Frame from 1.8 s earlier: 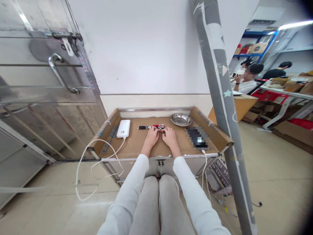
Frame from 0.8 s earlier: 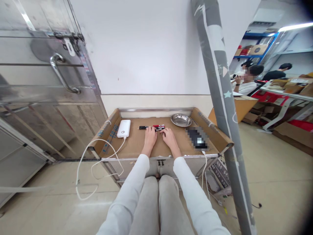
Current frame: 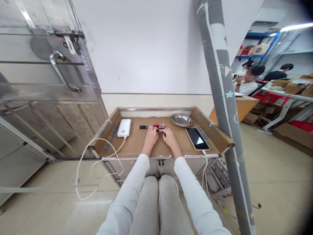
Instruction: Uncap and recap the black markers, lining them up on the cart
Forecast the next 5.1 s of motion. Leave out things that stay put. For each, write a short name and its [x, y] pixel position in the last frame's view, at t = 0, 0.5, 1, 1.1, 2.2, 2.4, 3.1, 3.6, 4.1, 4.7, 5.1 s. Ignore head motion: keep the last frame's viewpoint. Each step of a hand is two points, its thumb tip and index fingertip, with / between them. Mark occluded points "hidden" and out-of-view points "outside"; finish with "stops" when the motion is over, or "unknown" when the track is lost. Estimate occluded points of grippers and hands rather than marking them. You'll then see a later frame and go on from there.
black marker: [144, 128] [144, 128] [144, 128] [144, 128] [144, 128] [144, 128] [144, 128] [144, 128] [146, 128] [159, 128] [159, 127]
left hand: [156, 132]/[158, 131] [157, 132]/[159, 131] [157, 132]/[159, 131] [157, 132]/[159, 131] [157, 132]/[158, 131] [157, 133]/[158, 131] [157, 133]/[159, 131] [151, 130]/[152, 127] [148, 129]/[149, 129] [161, 129]/[159, 127] [159, 127]/[156, 123]
right hand: [164, 134]/[159, 133] [164, 133]/[159, 134] [164, 133]/[159, 134] [164, 133]/[159, 134] [164, 134]/[159, 134] [164, 133]/[159, 134] [164, 133]/[159, 134] [164, 133]/[160, 134] [167, 132]/[162, 131] [164, 131]/[161, 127] [163, 130]/[160, 127]

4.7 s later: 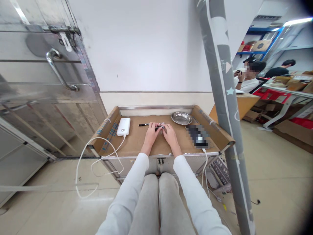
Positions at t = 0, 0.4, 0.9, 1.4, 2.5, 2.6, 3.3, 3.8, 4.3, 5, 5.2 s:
left hand: [160, 128]/[159, 126] [158, 126]/[156, 122] [153, 124]/[153, 121] [153, 124]/[153, 122] [152, 125]/[152, 123] [152, 125]/[153, 123] [152, 124]/[153, 123] [162, 135]/[162, 134] [157, 130]/[159, 130] [158, 132]/[159, 131] [157, 132]/[158, 132]

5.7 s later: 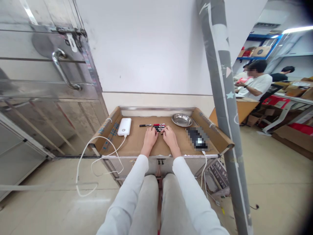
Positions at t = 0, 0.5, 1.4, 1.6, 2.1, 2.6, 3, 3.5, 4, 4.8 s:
black marker: [146, 125] [146, 125] [146, 125] [146, 126] [159, 125] [159, 126] [159, 126] [160, 127] [160, 131] [160, 131]
left hand: [156, 132]/[156, 133] [156, 132]/[157, 132] [149, 130]/[150, 124] [147, 129]/[148, 126] [157, 128]/[159, 126] [160, 128]/[158, 125] [154, 125]/[154, 123] [155, 126]/[155, 126] [157, 133]/[157, 133] [157, 133]/[158, 133]
right hand: [166, 132]/[161, 132] [167, 133]/[163, 134] [167, 133]/[162, 133] [167, 133]/[163, 132] [166, 131]/[162, 122] [164, 131]/[160, 128] [163, 131]/[160, 127] [166, 129]/[164, 126] [164, 129]/[162, 128] [163, 132]/[162, 132]

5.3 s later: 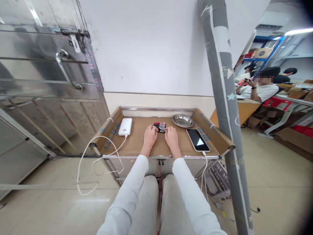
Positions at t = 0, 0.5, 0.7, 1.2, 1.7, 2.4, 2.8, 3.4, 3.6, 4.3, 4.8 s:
left hand: [155, 131]/[156, 131] [150, 132]/[150, 130] [150, 132]/[150, 130] [150, 132]/[150, 130] [150, 132]/[151, 130] [152, 131]/[153, 130] [157, 133]/[158, 133] stops

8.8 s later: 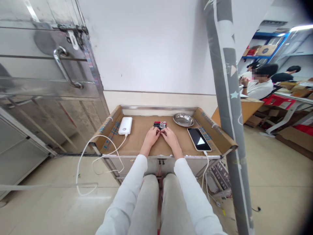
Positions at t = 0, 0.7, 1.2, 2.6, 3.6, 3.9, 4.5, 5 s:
right hand: [162, 132]/[160, 132] [166, 130]/[164, 130] [170, 129]/[168, 129] [170, 128]/[166, 128] [169, 130]/[164, 129] [168, 129]/[164, 129] [167, 130]/[164, 125] [166, 130]/[164, 125]

